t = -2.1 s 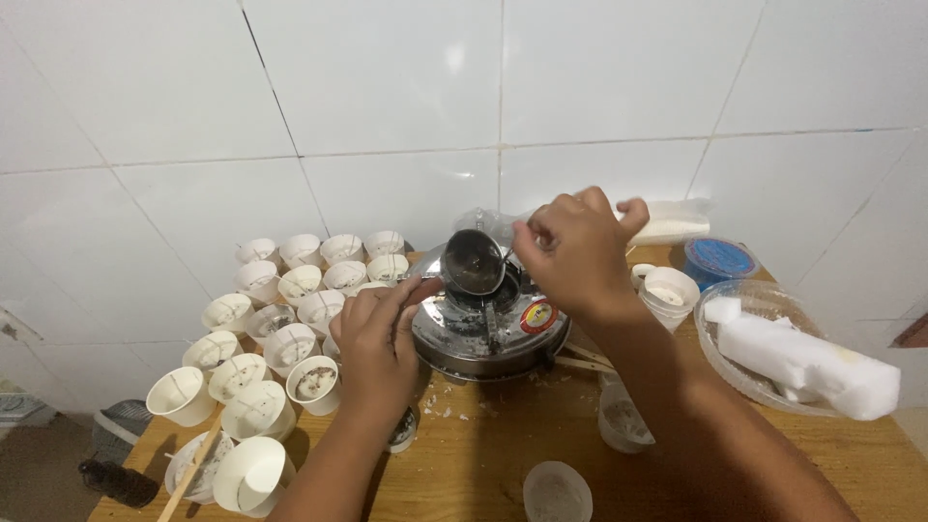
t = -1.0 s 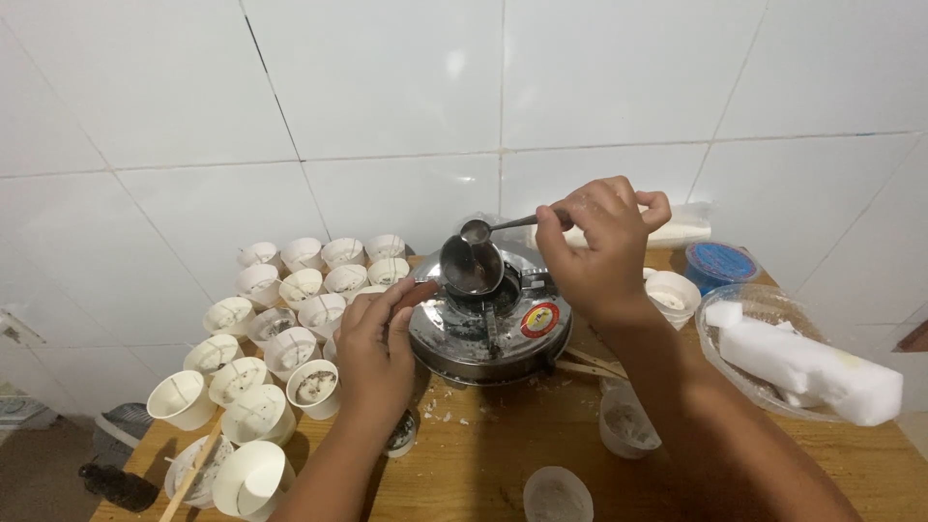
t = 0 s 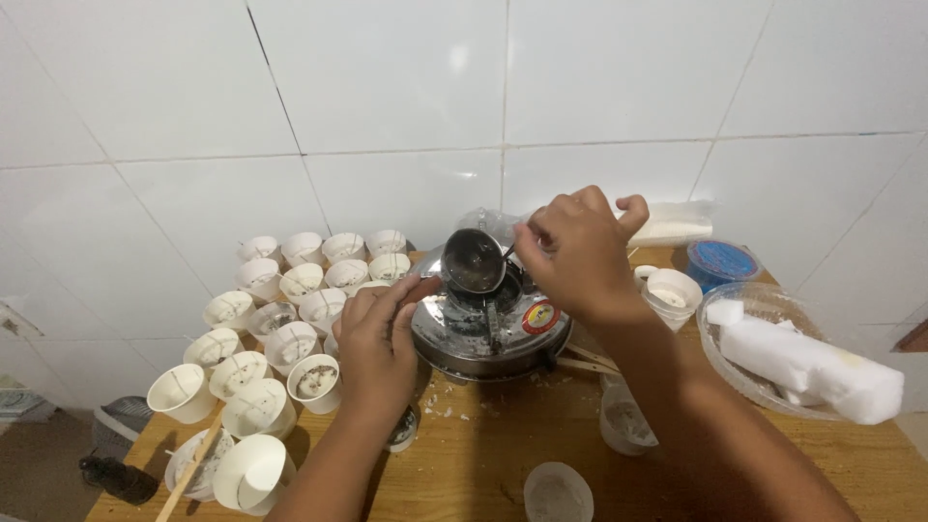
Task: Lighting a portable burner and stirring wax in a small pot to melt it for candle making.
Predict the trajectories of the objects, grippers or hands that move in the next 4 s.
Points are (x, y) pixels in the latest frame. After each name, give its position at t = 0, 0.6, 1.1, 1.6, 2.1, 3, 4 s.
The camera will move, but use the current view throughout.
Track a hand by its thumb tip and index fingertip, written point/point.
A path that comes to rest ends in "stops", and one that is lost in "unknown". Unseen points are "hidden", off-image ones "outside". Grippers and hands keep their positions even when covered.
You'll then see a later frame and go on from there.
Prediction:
metal spoon: (508, 254) (506, 236) (505, 225) (500, 236) (504, 241) (511, 250) (514, 234)
right hand: (525, 228)/(533, 243) (548, 208)/(536, 229) (542, 206)/(546, 235) (514, 226)/(521, 240) (500, 240)/(509, 252) (525, 221)/(535, 254) (532, 210)/(538, 238)

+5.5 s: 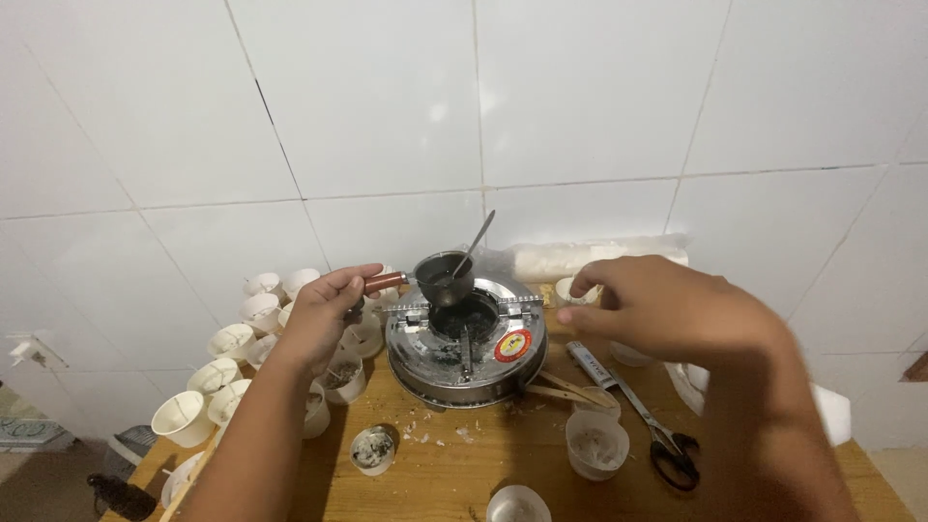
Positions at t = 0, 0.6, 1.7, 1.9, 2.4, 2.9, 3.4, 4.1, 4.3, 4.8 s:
small black pot with wooden handle: (444, 278) (453, 276) (449, 279) (442, 277) (447, 282) (456, 299) stops
metal spoon: (471, 248) (477, 241) (472, 246) (472, 250) (483, 275) (487, 296) stops
left hand: (364, 278)/(380, 270) (376, 297)/(387, 279) (367, 304)/(378, 284) (357, 279)/(375, 265) (376, 270)/(394, 258) (387, 290)/(404, 282) (384, 297)/(396, 296) (415, 264)/(405, 242) (438, 352)/(439, 338) outside/(561, 462)
right hand: (560, 313)/(577, 299) (493, 385)/(544, 300) (543, 386)/(548, 301) (526, 398)/(550, 298) (530, 386)/(541, 293) (532, 390)/(549, 288) (530, 381)/(544, 291) (524, 386)/(542, 339) (534, 372)/(560, 313) (589, 422)/(592, 386)

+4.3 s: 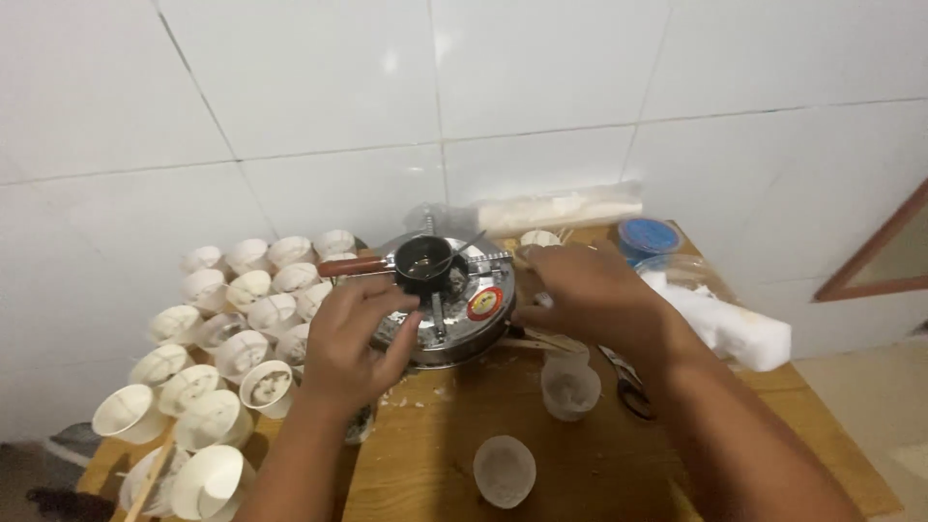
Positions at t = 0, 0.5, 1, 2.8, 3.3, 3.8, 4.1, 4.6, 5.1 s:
translucent plastic cup: (505, 470) (505, 470) (502, 450) (505, 407) (505, 407) (505, 407) (505, 407) (508, 420) (497, 419)
translucent plastic cup: (570, 389) (570, 389) (567, 391) (554, 379) (554, 379) (554, 379) (554, 379) (552, 391) (559, 402)
left hand: (418, 316)/(418, 302) outside/(549, 410) (496, 481)/(504, 433) unknown
right hand: (511, 326)/(533, 266) (569, 369)/(569, 334) (550, 435)/(534, 346) unknown

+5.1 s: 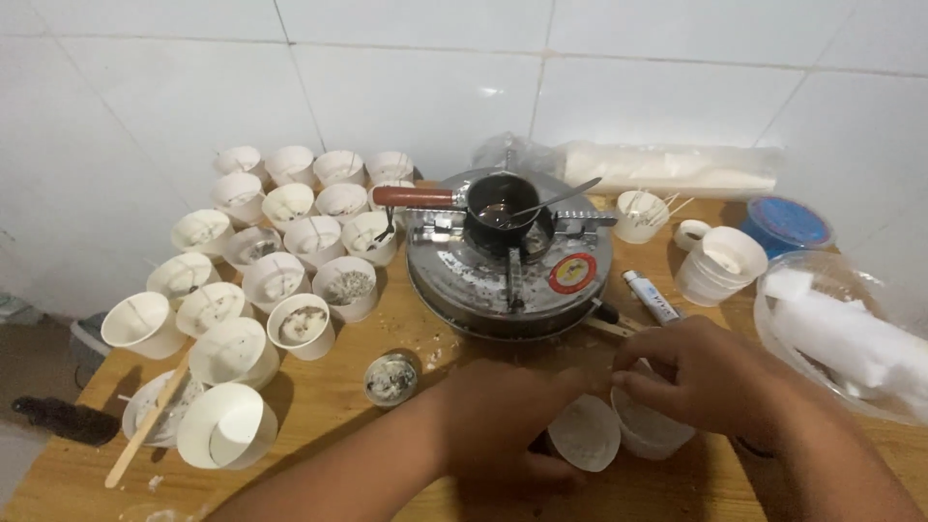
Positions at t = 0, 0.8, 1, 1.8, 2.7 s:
translucent plastic cup: (651, 416) (633, 404) (638, 400) (638, 398) (660, 439)
left hand: (574, 482)/(611, 374) (565, 478)/(590, 384) (568, 477)/(617, 352) (566, 494)/(581, 404) outside/(616, 408)
right hand: (628, 380)/(621, 387) (608, 374)/(597, 349) (612, 375)/(607, 352) (645, 372)/(656, 371) (651, 403)/(663, 395)

